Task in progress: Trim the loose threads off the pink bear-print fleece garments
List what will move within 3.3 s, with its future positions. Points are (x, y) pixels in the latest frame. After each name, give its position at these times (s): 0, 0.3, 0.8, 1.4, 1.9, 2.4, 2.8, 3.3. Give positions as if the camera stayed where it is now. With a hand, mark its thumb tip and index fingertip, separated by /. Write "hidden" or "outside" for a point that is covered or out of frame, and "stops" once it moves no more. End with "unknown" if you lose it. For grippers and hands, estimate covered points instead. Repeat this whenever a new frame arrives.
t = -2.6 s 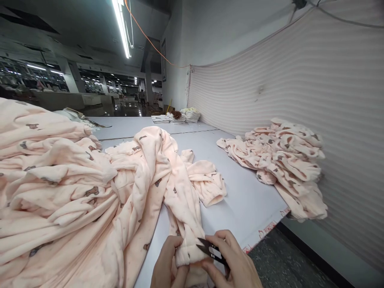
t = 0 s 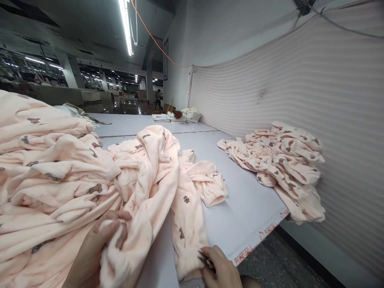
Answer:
black thread snips: (208, 262) (213, 256) (204, 257) (201, 255) (208, 236) (205, 246) (204, 248) (205, 241)
pink bear-print fleece garment: (177, 200) (183, 204) stops
left hand: (123, 219)/(126, 219) (182, 278)/(185, 264) (175, 265)/(183, 259) (174, 264)/(184, 252) (184, 251)/(189, 254) (182, 239)/(186, 246) (184, 238)/(190, 244) unknown
right hand: (210, 271)/(200, 255) (206, 256)/(200, 250) (204, 262)/(197, 247) (203, 255)/(195, 247) (209, 241)/(204, 238) (199, 246)/(192, 239) (200, 248)/(194, 238) (201, 242)/(194, 236)

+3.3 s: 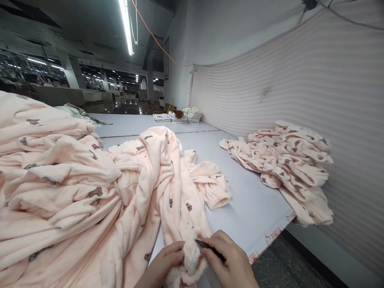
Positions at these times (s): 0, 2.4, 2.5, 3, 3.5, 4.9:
black thread snips: (210, 249) (214, 230) (225, 238) (230, 286) (220, 271) (229, 259)
pink bear-print fleece garment: (185, 208) (165, 206) stops
pink bear-print fleece garment: (212, 183) (196, 228) (199, 231) (212, 246) (209, 243) (212, 236)
right hand: (206, 250)/(198, 243) (209, 225)/(204, 232) (217, 234)/(211, 237) (218, 285)/(218, 274) (219, 277)/(212, 264) (229, 259)/(221, 247)

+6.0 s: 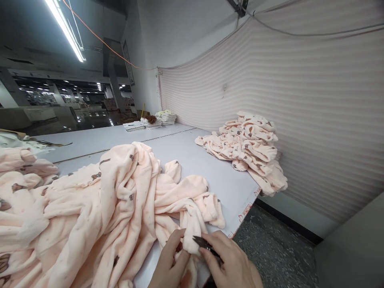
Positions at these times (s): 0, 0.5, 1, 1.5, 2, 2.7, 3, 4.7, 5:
black thread snips: (207, 246) (207, 246) (209, 246) (209, 245) (205, 236) (205, 243) (210, 240) (208, 248) (215, 234)
pink bear-print fleece garment: (192, 222) (189, 223) (193, 223) (192, 222) (190, 220) (184, 224) (185, 225) (192, 223) (191, 221)
left hand: (190, 248)/(195, 239) (188, 248)/(193, 239) (186, 250)/(192, 235) (187, 244)/(188, 230) (193, 247)/(194, 233) (182, 247)/(190, 242) (187, 246)/(194, 237) (188, 228)/(189, 224) (188, 231)/(189, 231)
right hand: (207, 249)/(200, 238) (206, 247)/(199, 238) (206, 248)/(199, 240) (207, 247)/(205, 233) (204, 234)/(203, 235) (203, 248)/(195, 237) (204, 243)/(198, 235) (208, 251)/(204, 239) (210, 234)/(205, 231)

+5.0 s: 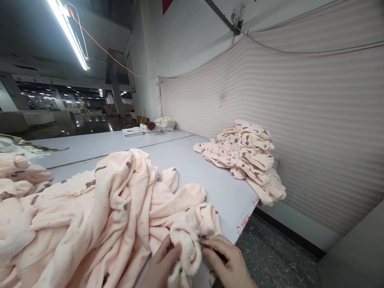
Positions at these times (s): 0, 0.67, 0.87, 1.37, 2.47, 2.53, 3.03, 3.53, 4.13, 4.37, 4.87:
black thread snips: (211, 247) (210, 245) (210, 242) (211, 247) (196, 260) (197, 259) (195, 259) (196, 259) (198, 258) (199, 256) (215, 243)
pink bear-print fleece garment: (184, 234) (142, 244) (142, 244) (142, 244) (142, 244) (142, 244) (142, 244) (142, 244) (142, 244) (142, 244) hidden
pink bear-print fleece garment: (208, 220) (192, 232) (190, 235) (184, 242) (177, 242) (177, 242) (177, 242) (179, 242) (180, 243) (180, 243) (187, 246)
left hand: (184, 245)/(185, 245) (195, 256)/(190, 242) (192, 250)/(190, 239) (176, 257)/(171, 241) (174, 259)/(169, 253) (174, 259)/(168, 253) (173, 257)/(168, 246) (180, 259)/(180, 253) (172, 246)/(189, 250) (173, 246)/(190, 248) (174, 270)/(174, 276)
right hand: (207, 248)/(201, 244) (201, 245)/(201, 250) (202, 246)/(203, 237) (205, 245)/(205, 249) (190, 260)/(188, 261) (190, 259)/(188, 262) (189, 262)/(186, 257) unknown

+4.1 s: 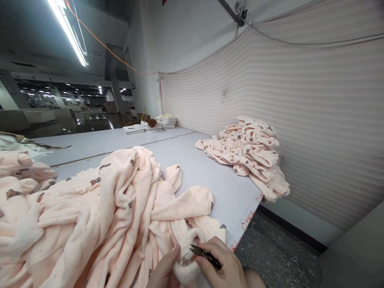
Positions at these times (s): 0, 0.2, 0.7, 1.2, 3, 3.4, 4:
black thread snips: (205, 254) (206, 253) (221, 239) (222, 238) hidden (206, 248) (205, 249)
pink bear-print fleece garment: (188, 240) (188, 239) (193, 242) (199, 240) (194, 240) (191, 244) (189, 249)
left hand: (179, 242)/(197, 246) (181, 242)/(197, 244) (182, 266)/(182, 271) (201, 263)/(201, 245) (189, 250)/(191, 235) (179, 246)/(181, 241) (181, 249)/(193, 241)
right hand: (200, 258)/(195, 250) (200, 255)/(195, 247) (227, 245)/(218, 233) (215, 237)/(212, 240) unknown

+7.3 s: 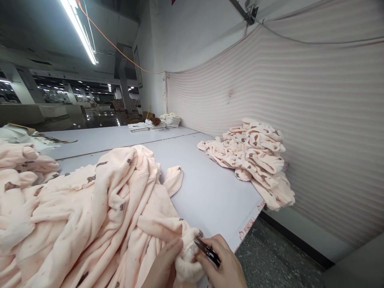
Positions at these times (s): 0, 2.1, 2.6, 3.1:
black thread snips: (208, 251) (224, 253) (211, 270) (200, 253)
pink bear-print fleece garment: (180, 240) (189, 248) (180, 246) (175, 249)
right hand: (201, 252)/(198, 246) (218, 247)/(212, 253) (207, 272)/(202, 263) (197, 254)/(197, 254)

